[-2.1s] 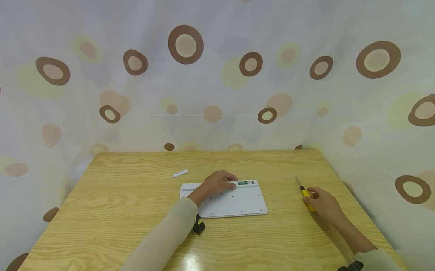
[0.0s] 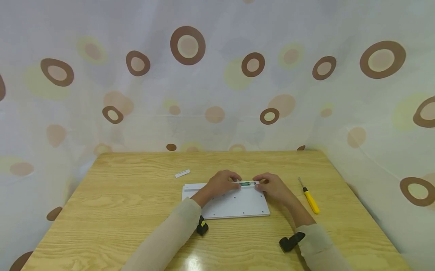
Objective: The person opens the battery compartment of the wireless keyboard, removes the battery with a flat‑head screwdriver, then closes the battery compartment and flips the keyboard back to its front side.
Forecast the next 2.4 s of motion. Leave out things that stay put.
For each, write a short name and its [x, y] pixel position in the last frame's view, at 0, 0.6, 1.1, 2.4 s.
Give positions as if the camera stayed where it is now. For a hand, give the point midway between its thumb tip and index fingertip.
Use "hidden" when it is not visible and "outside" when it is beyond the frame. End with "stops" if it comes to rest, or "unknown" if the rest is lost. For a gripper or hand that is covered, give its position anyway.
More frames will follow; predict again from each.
green battery: [245, 184] [246, 184] [246, 183] [237, 176]

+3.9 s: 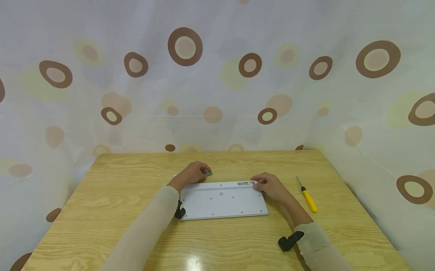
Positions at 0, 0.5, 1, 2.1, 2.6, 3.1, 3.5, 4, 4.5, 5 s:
white battery cover: hidden hidden hidden [182, 173] [182, 174] [186, 172] [200, 168] [225, 174] [241, 182] [248, 183]
left hand: [214, 173] [212, 171] [198, 168] [189, 172] [189, 172] [193, 169] [207, 167] [230, 172] [246, 178] [252, 179]

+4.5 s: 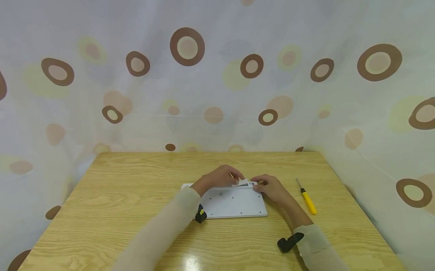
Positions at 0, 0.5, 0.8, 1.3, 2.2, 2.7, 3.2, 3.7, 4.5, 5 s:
white wireless keyboard: [222, 199] [222, 199] [222, 199] [222, 199] [222, 199] [222, 199] [222, 199] [223, 199] [224, 193] [230, 187]
left hand: [246, 178] [252, 179] [252, 179] [251, 180] [250, 181] [250, 181] [258, 182] [262, 183] [261, 172] [258, 157]
right hand: [256, 182] [256, 181] [256, 182] [256, 182] [256, 182] [257, 182] [264, 196] [266, 205] [267, 196] [268, 181]

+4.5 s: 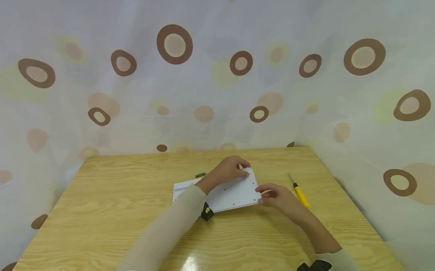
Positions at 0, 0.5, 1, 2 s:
white wireless keyboard: [217, 192] [223, 186] [229, 179] [240, 172]
left hand: [253, 169] [250, 155] [245, 138] [239, 132]
right hand: [260, 193] [261, 178] [262, 159] [253, 152]

